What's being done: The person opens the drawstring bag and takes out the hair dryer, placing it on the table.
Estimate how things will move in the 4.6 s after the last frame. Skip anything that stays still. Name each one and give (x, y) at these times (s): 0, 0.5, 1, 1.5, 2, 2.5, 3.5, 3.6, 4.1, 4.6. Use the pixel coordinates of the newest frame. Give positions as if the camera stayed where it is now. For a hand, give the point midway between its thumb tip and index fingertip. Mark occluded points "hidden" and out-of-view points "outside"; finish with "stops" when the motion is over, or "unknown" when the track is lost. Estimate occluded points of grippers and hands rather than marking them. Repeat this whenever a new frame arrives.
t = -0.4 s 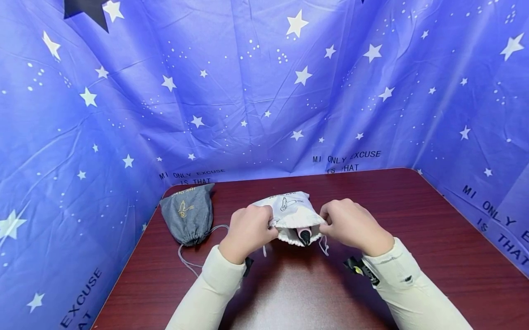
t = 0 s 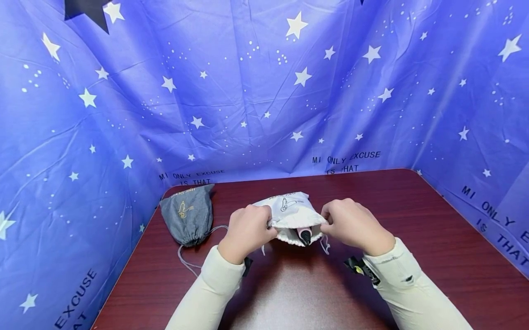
right hand: (332, 228) (332, 227) (333, 228) (335, 227) (336, 227) (339, 226) stops

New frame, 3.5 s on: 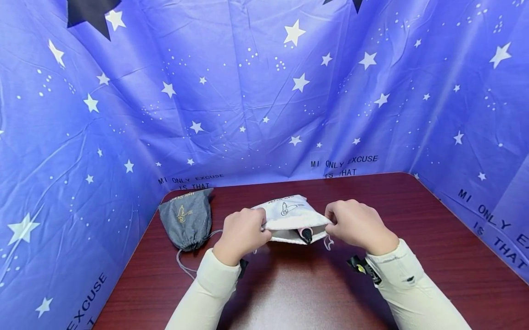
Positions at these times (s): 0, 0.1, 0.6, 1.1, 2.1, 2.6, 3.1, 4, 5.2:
white drawstring bag: (291, 214) (291, 215) (291, 215) (291, 215) (289, 223) (289, 226) (288, 229) (291, 230) (292, 225)
pink hair dryer: (305, 234) (305, 234) (305, 233) (305, 235) (309, 248) (310, 253) (311, 257) (311, 255) hidden
left hand: (269, 231) (268, 232) (267, 233) (269, 234) (278, 249) (277, 258) (278, 269) (275, 212) (263, 210)
right hand: (338, 228) (338, 228) (340, 228) (340, 228) (337, 239) (338, 244) (335, 244) (327, 259) (318, 246)

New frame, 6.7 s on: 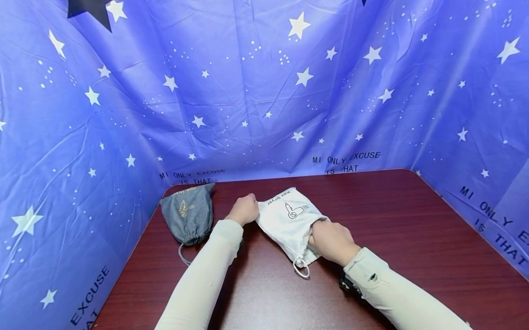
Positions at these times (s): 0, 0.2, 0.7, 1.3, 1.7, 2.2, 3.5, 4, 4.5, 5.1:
left hand: (262, 203) (262, 202) (260, 201) (259, 199) (258, 200) (258, 200) (265, 205) (259, 200) (253, 201) (252, 205)
right hand: (321, 237) (321, 237) (324, 239) (327, 241) (328, 240) (327, 243) (333, 247) (332, 247) (333, 248) (336, 253)

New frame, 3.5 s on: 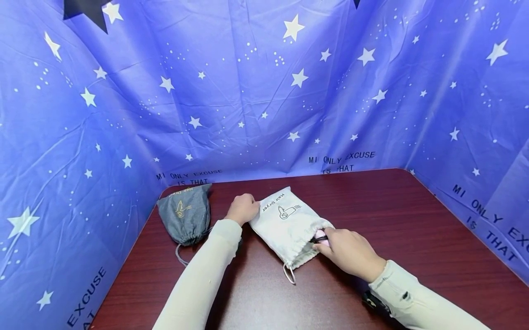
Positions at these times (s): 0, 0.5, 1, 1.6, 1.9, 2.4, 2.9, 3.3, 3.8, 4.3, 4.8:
left hand: (262, 205) (256, 200) (249, 202) stops
right hand: (328, 246) (327, 246) (329, 246) (332, 251) (333, 252) (337, 256) (340, 258) (342, 259) (345, 261) (348, 263) (352, 268)

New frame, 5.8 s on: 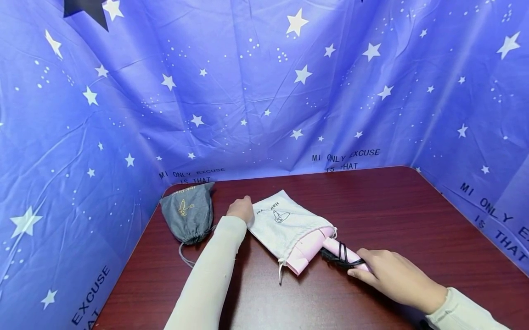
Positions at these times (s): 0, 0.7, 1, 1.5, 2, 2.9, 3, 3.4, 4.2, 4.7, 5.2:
pink hair dryer: (324, 243) (325, 245) (327, 248) (339, 254) (346, 251) (362, 230) (364, 229) (368, 222) (379, 211) (379, 205) (380, 199)
right hand: (363, 274) (368, 275) (372, 278) (387, 286) (392, 284) (405, 266) (406, 264) (409, 257) (414, 246) (411, 236) (409, 228)

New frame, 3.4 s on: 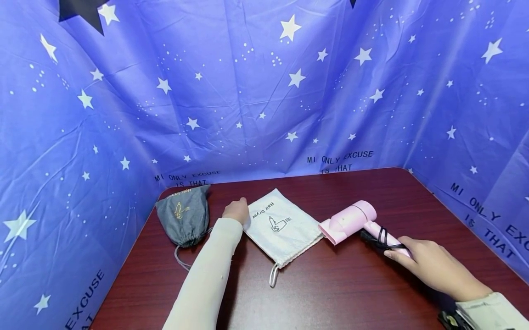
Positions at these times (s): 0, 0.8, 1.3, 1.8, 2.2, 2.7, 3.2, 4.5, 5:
pink hair dryer: (362, 222) (373, 211) (372, 205) (373, 199) (373, 195) (376, 188) (386, 182) (394, 180) (393, 180)
right hand: (402, 256) (406, 244) (403, 235) (402, 228) (402, 223) (402, 216) (410, 206) (419, 205) (420, 202)

